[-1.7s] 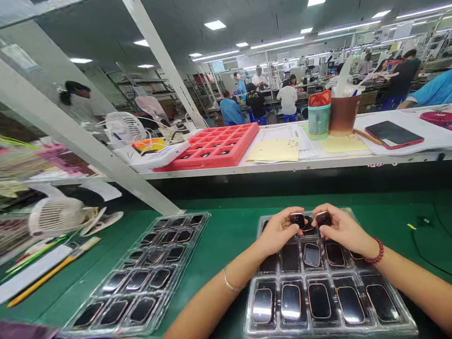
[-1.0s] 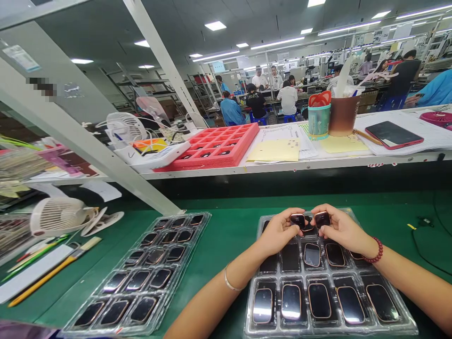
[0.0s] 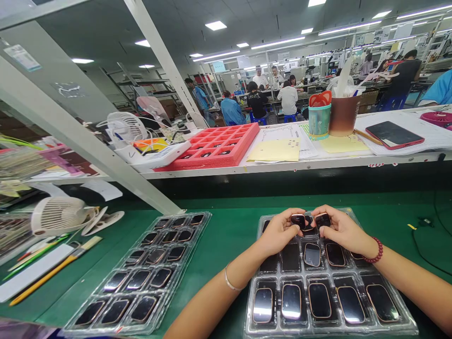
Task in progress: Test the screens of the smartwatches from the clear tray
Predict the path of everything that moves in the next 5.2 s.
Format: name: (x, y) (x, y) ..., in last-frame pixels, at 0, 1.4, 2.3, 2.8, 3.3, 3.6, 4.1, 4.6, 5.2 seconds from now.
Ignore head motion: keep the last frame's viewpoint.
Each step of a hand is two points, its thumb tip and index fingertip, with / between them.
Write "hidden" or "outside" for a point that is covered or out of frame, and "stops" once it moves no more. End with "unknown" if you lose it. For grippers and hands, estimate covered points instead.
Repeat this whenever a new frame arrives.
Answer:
rose-gold smartwatch: (298, 221) (298, 221) (302, 219) (305, 218) (292, 214) (293, 214) (269, 265) (276, 260) (295, 218)
rose-gold smartwatch: (322, 220) (325, 222) (323, 222) outside (325, 218) (325, 213) (376, 238) (340, 225) (320, 217)
right hand: (320, 231)/(312, 217) (322, 230)/(315, 221) (324, 216)/(312, 210) unknown

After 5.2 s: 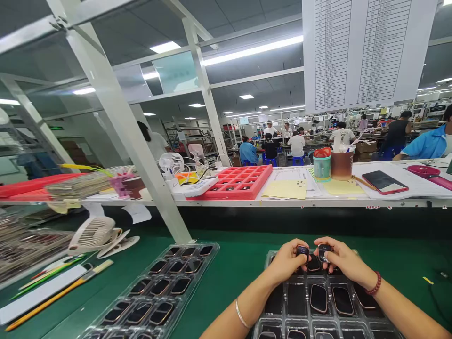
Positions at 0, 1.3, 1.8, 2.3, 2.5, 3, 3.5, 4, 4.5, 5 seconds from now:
rose-gold smartwatch: (302, 252) (305, 251) (306, 253) (307, 254) (307, 255) (305, 251) (300, 253) (276, 299) stops
rose-gold smartwatch: (325, 252) (325, 246) (324, 249) (324, 252) (323, 253) (322, 248) (322, 254) (298, 299) stops
rose-gold smartwatch: (319, 298) (319, 298) (319, 298) (319, 298) (319, 298) (319, 298) (319, 298) (320, 298) (322, 298) (307, 255)
rose-gold smartwatch: (343, 300) (343, 300) (343, 300) (343, 300) (343, 300) (343, 300) (343, 300) (344, 301) (345, 303) (326, 246)
left hand: (307, 260)/(309, 250) (305, 253)/(307, 236) (311, 261)/(309, 238) (311, 258)/(311, 240) (310, 257)/(310, 242) (307, 253)/(308, 243) (305, 258)/(307, 244) (276, 289)/(281, 290) (330, 307)/(327, 294) (308, 254)/(310, 241)
right hand: (321, 254)/(314, 245) (327, 250)/(318, 234) unknown

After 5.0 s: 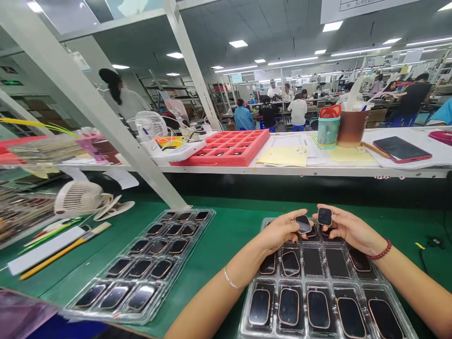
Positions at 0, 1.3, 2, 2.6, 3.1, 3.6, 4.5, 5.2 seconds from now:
rose-gold smartwatch: (325, 217) (326, 226) (326, 229) (326, 230) (326, 229) (325, 231) stops
left hand: (305, 225)/(307, 211) (306, 222)/(309, 221) (307, 226)/(310, 223) (308, 228)/(311, 224) (307, 230)/(310, 222) (306, 235)/(311, 223) (307, 226)/(311, 225) (307, 229)/(312, 226)
right hand: (327, 217)/(318, 208) (323, 222)/(317, 222) (322, 225)/(316, 227) (322, 227)/(316, 228) (323, 230)/(316, 226) (323, 237)/(314, 228) (325, 226)/(316, 229) (324, 229)/(313, 227)

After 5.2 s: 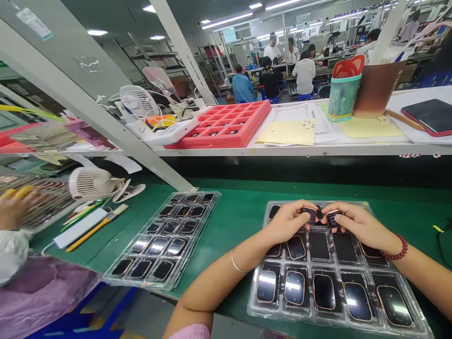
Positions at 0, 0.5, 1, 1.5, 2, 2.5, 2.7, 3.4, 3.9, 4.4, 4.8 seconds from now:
right hand: (332, 215)/(320, 212) (332, 217)/(322, 213) (334, 221)/(322, 206) (333, 217)/(323, 213) (333, 217)/(323, 212) (334, 216)/(324, 210) (336, 222)/(322, 208) (336, 226)/(322, 211) (335, 227)/(321, 212) (337, 222)/(323, 205) (336, 221)/(324, 209)

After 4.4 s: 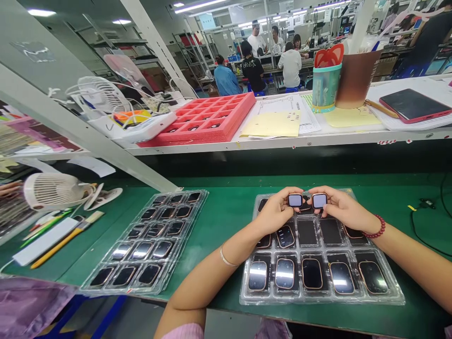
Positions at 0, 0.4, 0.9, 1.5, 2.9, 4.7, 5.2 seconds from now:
right hand: (322, 209)/(309, 194) (321, 208)/(310, 198) (322, 209)/(309, 198) (321, 209)/(308, 200) (320, 208)/(314, 203) (304, 207)/(296, 197) (317, 213)/(311, 200)

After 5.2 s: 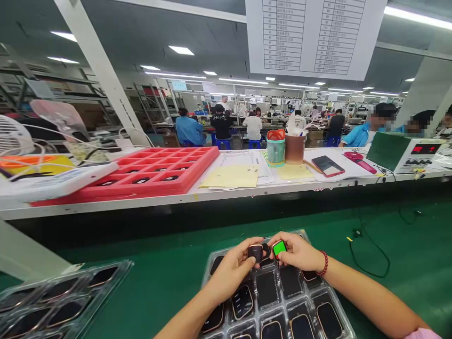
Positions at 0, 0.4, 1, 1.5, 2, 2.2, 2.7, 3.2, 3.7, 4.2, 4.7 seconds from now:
rose-gold smartwatch: (255, 253) (254, 254) (255, 251) (253, 252) (253, 252) (252, 254) (252, 246) (245, 239) (258, 252) stops
rose-gold smartwatch: (279, 249) (278, 249) (277, 250) (277, 252) (277, 251) (278, 251) (280, 240) (285, 228) (283, 245) stops
left hand: (261, 258)/(264, 241) (262, 257)/(264, 244) (261, 263)/(263, 241) (260, 261)/(262, 242) (261, 262)/(262, 242) (259, 260)/(262, 244) (261, 262)/(258, 232) (241, 231)/(258, 240) (262, 260)/(264, 239) (262, 254)/(264, 239) (262, 255)/(264, 242)
right hand: (276, 261)/(270, 248) (277, 257)/(269, 247) (281, 258)/(268, 243) (280, 261)/(266, 248) (282, 262)/(267, 249) (280, 260)/(267, 249) (281, 254)/(273, 228) (289, 221)/(275, 236) (279, 256)/(272, 240) (280, 255)/(275, 244) (280, 257)/(274, 246)

